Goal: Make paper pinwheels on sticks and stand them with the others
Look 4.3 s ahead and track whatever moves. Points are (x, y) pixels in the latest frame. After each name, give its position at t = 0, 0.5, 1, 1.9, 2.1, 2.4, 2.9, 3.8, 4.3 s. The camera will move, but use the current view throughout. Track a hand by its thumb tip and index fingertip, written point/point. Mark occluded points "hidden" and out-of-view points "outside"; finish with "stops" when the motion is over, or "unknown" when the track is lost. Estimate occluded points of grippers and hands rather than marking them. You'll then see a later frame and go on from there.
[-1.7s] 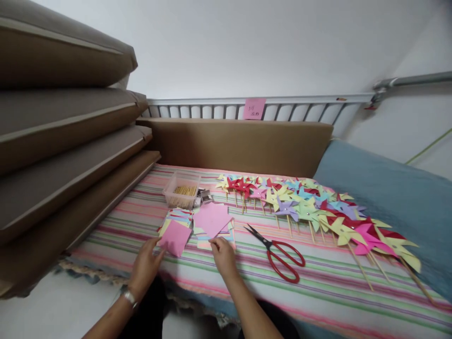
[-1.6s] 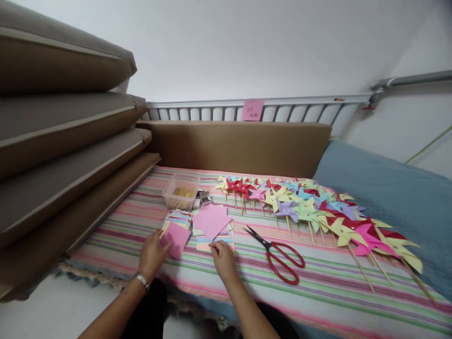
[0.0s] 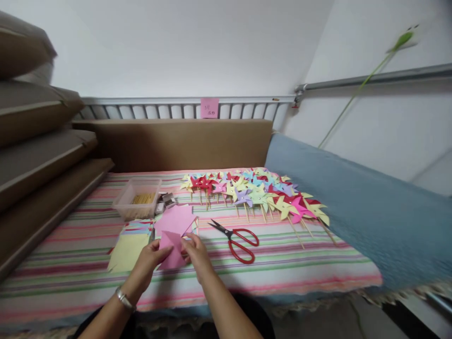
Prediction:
pink paper square: (172, 250) (187, 234) (166, 217) (161, 210) (163, 210) (163, 211) stops
red-handled scissors: (231, 236) (231, 236) (230, 237) (191, 239) (187, 241) (186, 246) stops
left hand: (174, 245)/(174, 244) (187, 230)/(189, 233) (165, 215)/(166, 217) (159, 209)/(162, 210) (161, 209)/(163, 210) stops
right hand: (182, 238)/(184, 235) (194, 229)/(195, 233) (232, 243)/(231, 233) (174, 237)/(180, 237) (174, 235)/(178, 243) (171, 241)/(177, 250) (173, 247)/(177, 250) stops

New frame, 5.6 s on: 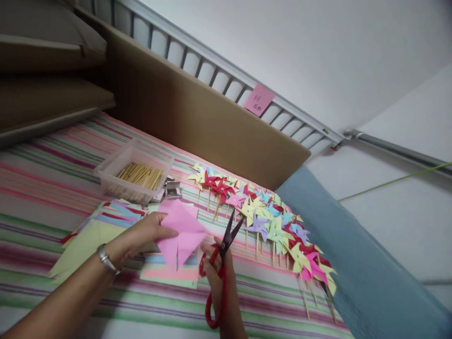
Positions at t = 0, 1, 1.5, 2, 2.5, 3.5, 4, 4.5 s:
pink paper square: (181, 234) (190, 237) (173, 218) (174, 219) (174, 219) (174, 219) (171, 216) (183, 261)
red-handled scissors: (222, 253) (215, 257) (188, 277) (186, 277) (186, 277) (185, 275) (186, 277) (219, 257)
left hand: (178, 227)/(179, 224) (192, 234)/(188, 237) (172, 217)/(172, 216) (173, 218)/(173, 217) (173, 218)/(174, 216) (173, 218)/(174, 215) (170, 214)/(170, 211) (183, 261)/(186, 260)
right hand: (205, 257)/(213, 242) (202, 255)/(206, 243) (176, 280)/(175, 276) (174, 283)/(173, 280) (172, 285)/(173, 280) (171, 282)/(172, 281) (180, 290)/(176, 282) (202, 262)/(207, 244)

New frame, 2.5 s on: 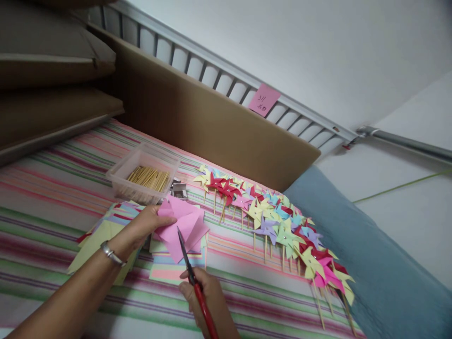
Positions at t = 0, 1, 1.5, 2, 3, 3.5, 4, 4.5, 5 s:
pink paper square: (179, 220) (180, 220) (177, 217) (189, 261) (175, 213) (177, 220) stops
red-handled scissors: (192, 278) (191, 276) (193, 278) (225, 258) (200, 273) (193, 279) (194, 278) (193, 277) (222, 269)
left hand: (179, 219)/(179, 217) (179, 219)/(180, 216) (176, 215)/(176, 212) (189, 262)/(192, 260) (177, 215)/(179, 213) (176, 220)/(180, 216) stops
right hand: (179, 285)/(180, 280) (178, 282)/(179, 281) (187, 290)/(182, 282) (208, 262)/(213, 245) (187, 272)/(186, 269) (181, 287)/(181, 282) (181, 283)/(180, 280) (180, 283)/(180, 282) (210, 271)/(209, 258)

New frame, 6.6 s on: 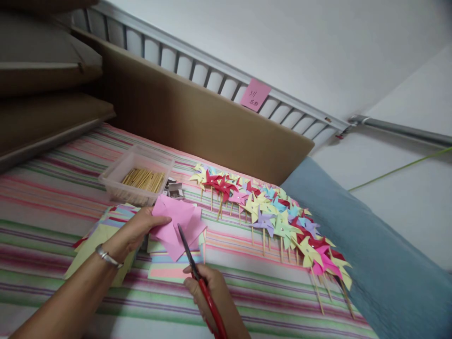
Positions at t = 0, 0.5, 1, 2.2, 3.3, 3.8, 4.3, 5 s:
pink paper square: (174, 220) (175, 222) (175, 222) (173, 224) (175, 216) (176, 216) (177, 215) (195, 242)
red-handled scissors: (196, 274) (193, 274) (192, 274) (246, 273) stops
left hand: (173, 219)/(175, 216) (174, 220)/(176, 217) (175, 220)/(176, 218) (173, 223)/(176, 217) (179, 217)/(179, 213) (180, 216)/(179, 213) (179, 216)/(180, 210) (195, 249)/(196, 253)
right hand: (183, 279)/(182, 273) (179, 282)/(179, 277) (179, 281)/(179, 276) (251, 281)/(246, 263) unknown

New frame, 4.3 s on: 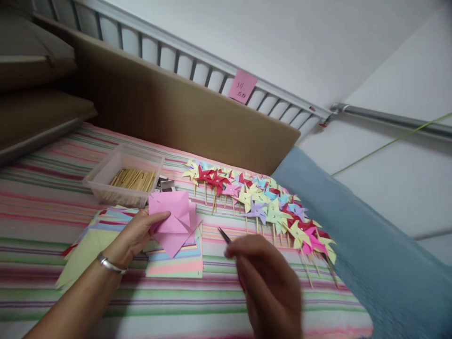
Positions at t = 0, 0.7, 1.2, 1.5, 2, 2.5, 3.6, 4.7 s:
pink paper square: (169, 213) (190, 237) (194, 226) (181, 230) (178, 226) (180, 229) (181, 229) (189, 238)
left hand: (172, 213)/(173, 208) (191, 244)/(192, 248) (179, 216)/(188, 232) (180, 223)/(181, 222) (175, 219)/(174, 218) unknown
right hand: (238, 263)/(234, 255) (190, 240)/(190, 233) (208, 235)/(198, 232) (197, 242)/(182, 241) (181, 242)/(176, 242) (184, 239)/(180, 244) (186, 233)/(188, 239) (193, 233)/(195, 219)

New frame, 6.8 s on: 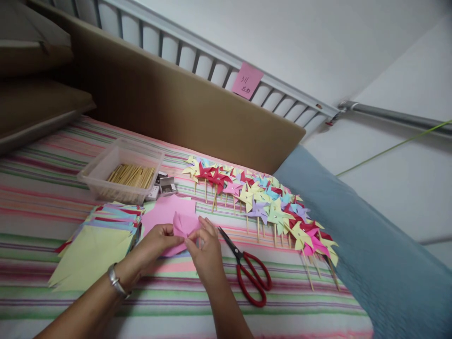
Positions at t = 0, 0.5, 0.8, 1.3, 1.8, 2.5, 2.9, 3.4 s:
pink paper square: (184, 232) (190, 257) (189, 255) (196, 243) (196, 242) (194, 241) (194, 239) (191, 249)
right hand: (189, 241)/(188, 242) (190, 251)/(192, 225) (188, 256)/(187, 233) (198, 241)/(198, 225) (197, 237)/(199, 222) (196, 236)/(198, 225) (196, 236)/(198, 223) (190, 246)/(192, 229)

